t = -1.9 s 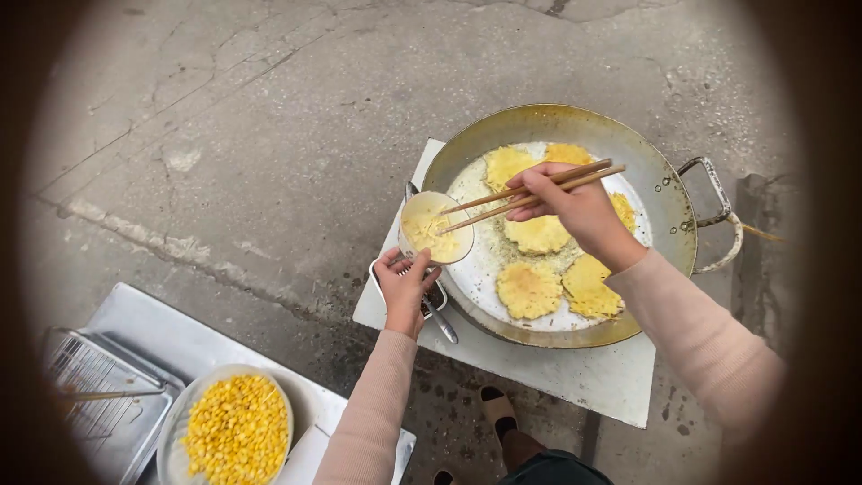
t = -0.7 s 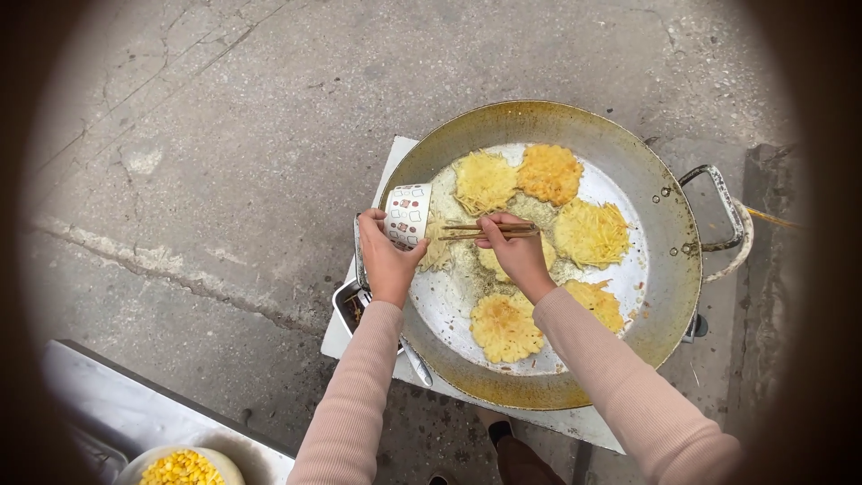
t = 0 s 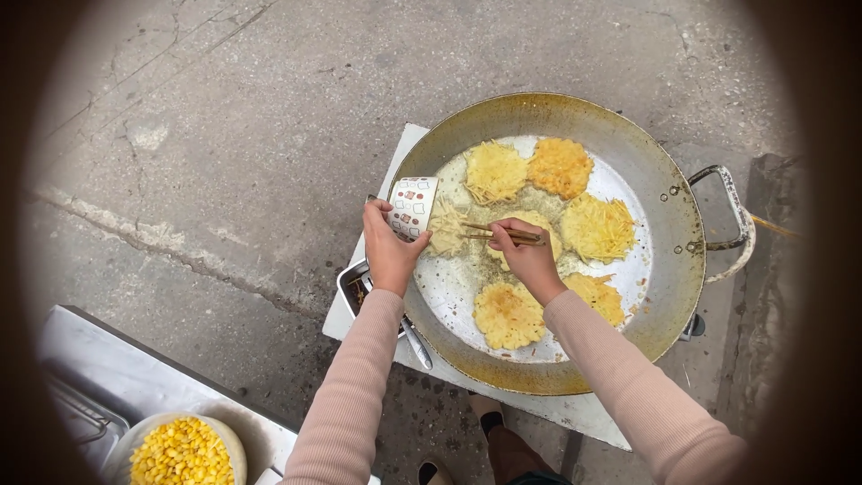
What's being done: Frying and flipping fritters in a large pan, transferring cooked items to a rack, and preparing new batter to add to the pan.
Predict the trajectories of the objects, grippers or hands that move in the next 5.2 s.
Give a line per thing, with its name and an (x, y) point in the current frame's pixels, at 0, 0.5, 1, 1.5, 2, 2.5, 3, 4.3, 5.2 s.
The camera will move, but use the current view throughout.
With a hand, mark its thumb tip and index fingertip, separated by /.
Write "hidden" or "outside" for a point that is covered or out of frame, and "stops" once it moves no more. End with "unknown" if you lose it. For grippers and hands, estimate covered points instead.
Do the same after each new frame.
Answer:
small patterned bowl: (412, 206) (426, 217) (428, 201) (423, 198) (424, 203) (425, 206) (426, 203) (415, 200) (397, 221)
pair of wooden chopsticks: (501, 234) (498, 236) (476, 247) (462, 247) (490, 255) (505, 250) (494, 244) (496, 238) (503, 267)
left hand: (429, 237)/(390, 210) (436, 247)/(404, 216) (433, 240)/(406, 210) (430, 236)/(402, 206) (431, 238)/(402, 209) (435, 239)/(403, 211) (431, 232)/(396, 209) (426, 234)/(391, 210) (415, 244)/(368, 242)
right hand: (492, 228)/(486, 226) (488, 226)/(481, 223) (465, 244)/(462, 243) (454, 240)/(451, 241) (479, 249)/(474, 247) (494, 245)/(488, 245) (487, 245)/(476, 244) (488, 235)/(480, 231) (499, 262)/(487, 262)

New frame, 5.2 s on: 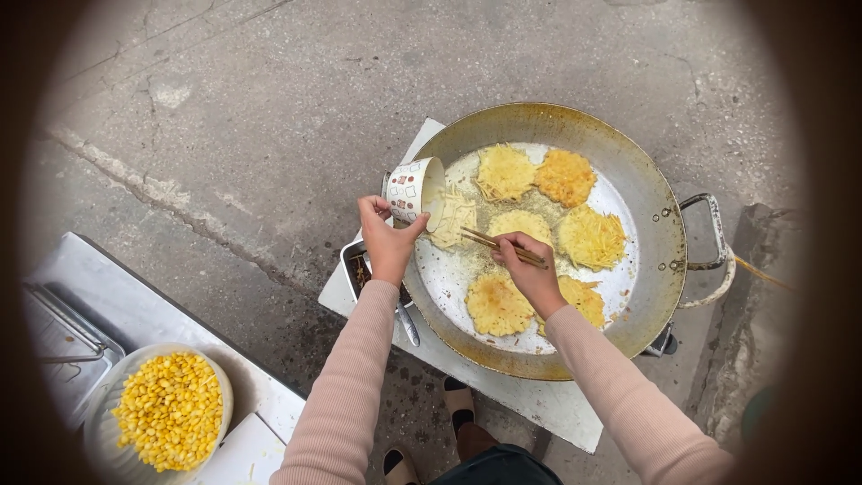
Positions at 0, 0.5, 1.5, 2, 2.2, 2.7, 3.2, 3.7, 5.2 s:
small patterned bowl: (415, 191) (397, 215) outside outside outside outside outside outside outside
pair of wooden chopsticks: (504, 248) (487, 256) outside outside outside outside outside outside outside
left hand: (428, 215)/(385, 207) (397, 240)/(357, 240) outside outside outside outside outside outside outside
right hand: (501, 243)/(490, 242) (478, 256)/(469, 248) outside outside outside outside outside outside outside

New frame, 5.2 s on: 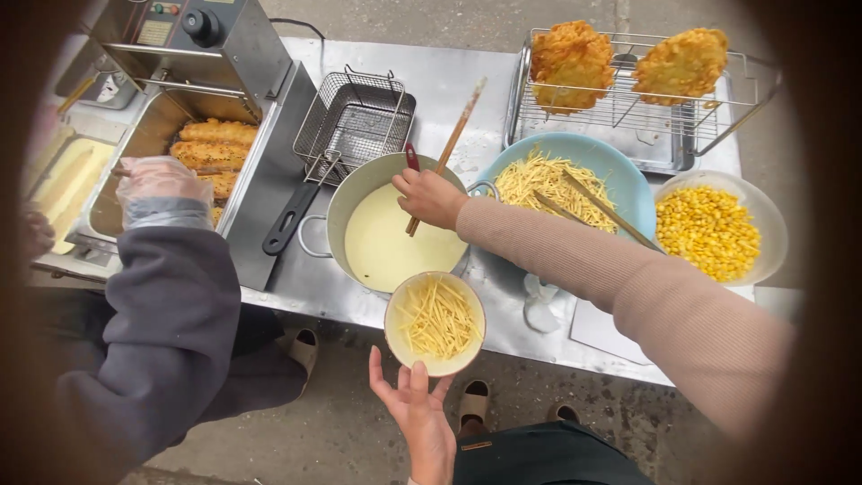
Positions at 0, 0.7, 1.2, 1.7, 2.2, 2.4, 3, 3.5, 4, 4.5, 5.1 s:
small patterned bowl: (434, 323) (393, 313) (369, 289) (331, 255) (387, 216) (387, 210) (356, 255) (715, 280) (857, 321) (854, 305) (815, 293)
pair of wooden chopsticks: (447, 156) (485, 117) (521, 197) (535, 168) (585, 160) (598, 179) (555, 203) outside outside outside outside
red-handled ladle: (414, 175) (436, 194) (448, 226) (460, 202) (445, 176) (447, 186) (459, 229) (432, 196) stops
left hand: (420, 363)/(373, 352) (375, 349)/(344, 339) (355, 325)/(322, 325) (338, 279)/(275, 293) (367, 239)/(332, 255) (366, 238)/(332, 252) (343, 283)/(308, 286) (680, 287)/(647, 259) (837, 334)/(760, 291) (842, 312)/(763, 274) (796, 296)/(729, 259)
right hand: (417, 202)/(417, 199) (455, 176)/(463, 182) (463, 222)/(473, 219) (485, 194)/(496, 203) (495, 195)/(501, 192) (504, 209)/(502, 197) (489, 211)/(493, 205) outside outside outside outside

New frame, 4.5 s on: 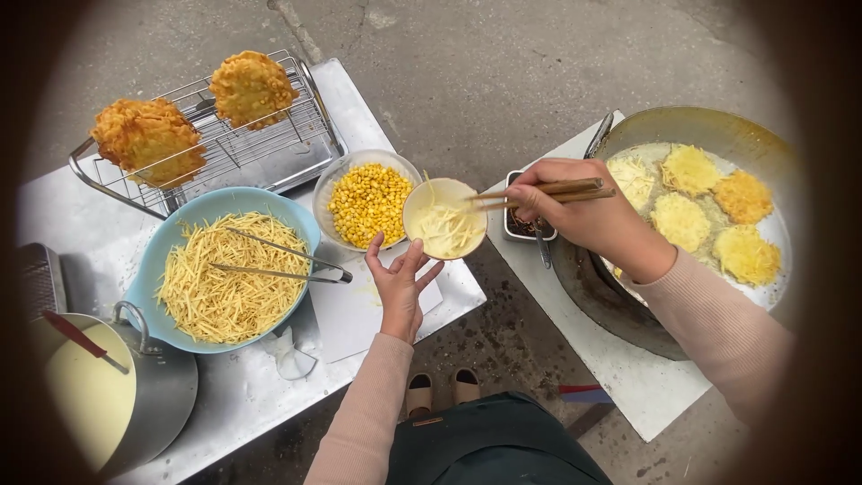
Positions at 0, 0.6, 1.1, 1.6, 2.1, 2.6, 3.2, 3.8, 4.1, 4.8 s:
small patterned bowl: (444, 218) (424, 224) (417, 229) (425, 243) (412, 295) (367, 309) stops
pair of wooden chopsticks: (536, 197) (472, 233) (468, 224) (462, 230) (490, 276) (406, 298) (337, 335) (689, 244) stops
metal tongs: (283, 259) (283, 259) (283, 259) (283, 259) (283, 259) (283, 259) (283, 259) (295, 278) (425, 251) (725, 303)
left hand: (422, 239)/(382, 234) (394, 245)/(358, 237) (385, 253)/(349, 242) (387, 262)/(366, 248) (386, 321)/(380, 318) (357, 334)/(341, 336) (302, 360)/(289, 348) (291, 381)/(269, 359) (359, 362)/(332, 331) (701, 344)/(706, 313)
right hand: (503, 193)/(507, 201) (441, 234)/(443, 239) (435, 242)/(438, 242) (431, 239)/(436, 241) (482, 247)/(476, 271) (427, 289)/(421, 301) (395, 328)/(363, 323) (347, 312)/(335, 273) (462, 334)/(461, 296) (771, 343)/(742, 305)

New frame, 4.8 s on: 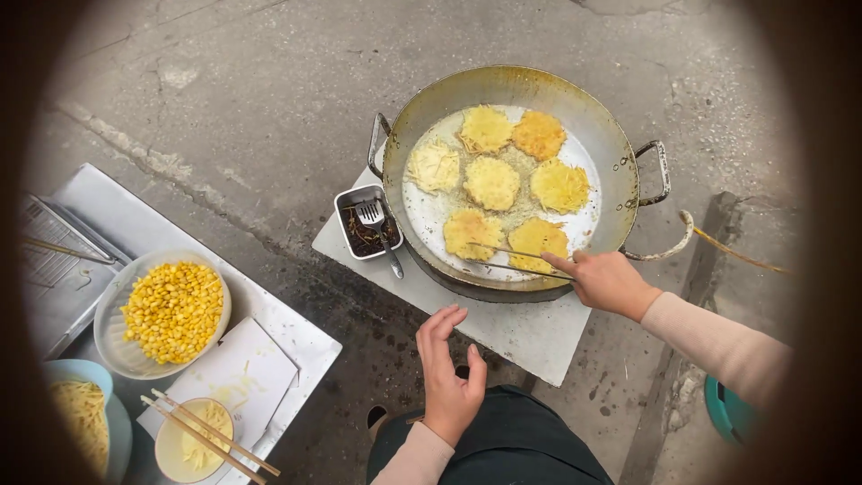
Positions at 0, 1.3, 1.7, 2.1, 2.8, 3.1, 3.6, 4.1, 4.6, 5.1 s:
metal tongs: (525, 261) (560, 230) (583, 255) (566, 268) (542, 226) (535, 239) (508, 215) (567, 219) (574, 171) (583, 156)
golden yellow fritter: (537, 245) (537, 246) (503, 236) stops
left hand: (470, 346)/(465, 313) (458, 334)/(457, 305) (460, 329)/(459, 300) (459, 332)/(460, 305) (459, 335)/(460, 308) (459, 334)/(461, 306) (461, 336)/(465, 308) (462, 332)/(464, 305) (457, 334)/(457, 308) (447, 326)/(447, 299)
right hand: (578, 277)/(544, 253) (584, 265)/(579, 239) (605, 283)/(609, 261) (623, 292)/(586, 260) (576, 254)/(556, 221) (571, 269)/(558, 235) (546, 250)/(528, 215) (571, 241)/(579, 222) (588, 210)/(589, 178) (615, 184)/(600, 156)

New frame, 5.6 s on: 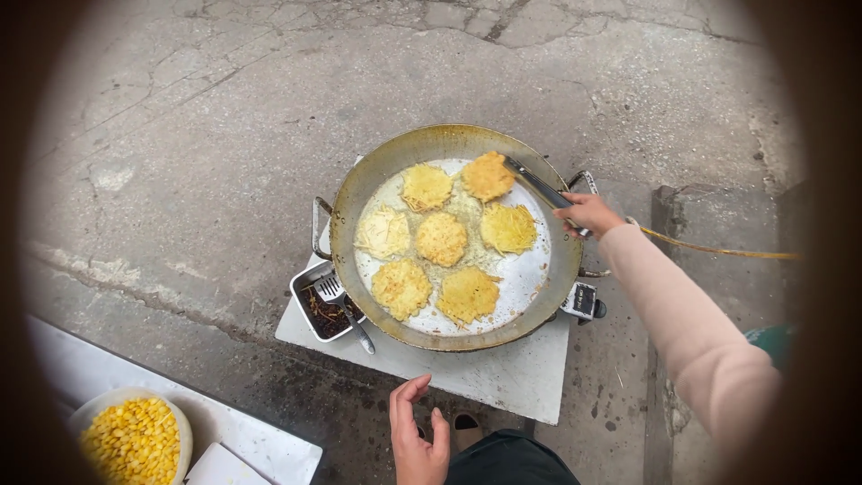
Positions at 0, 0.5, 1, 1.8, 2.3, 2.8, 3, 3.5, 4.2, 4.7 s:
metal tongs: (544, 190) (555, 241) (568, 266) (580, 248) (561, 247) (557, 264) (579, 288) (554, 232) (503, 209) (452, 214)
orange-brown fritter: (488, 176) (478, 182) (478, 182) (478, 182) (478, 182) (478, 182) (478, 182) (478, 182) (497, 204) (497, 203)
yellow shredded fritter: (508, 228) (499, 245) (498, 250) (508, 232) (493, 232) (506, 244) (500, 259) stops
left hand: (433, 407)/(428, 378) (435, 407)/(430, 378) (439, 414)/(434, 382) (442, 418)/(439, 387) (437, 421)/(434, 391) (445, 416)/(443, 385) (449, 417)/(446, 385) (443, 422)/(439, 391) (436, 410)/(432, 381) (419, 409)/(414, 380)
right hand: (555, 217)/(563, 194) (580, 261)/(578, 236) (587, 285)/(588, 264) (598, 276)/(601, 246) (575, 269)/(575, 242) (631, 286)/(584, 265) (637, 303)/(594, 277) (575, 256)/(574, 229) (535, 233)/(521, 207) (494, 230)/(469, 207)

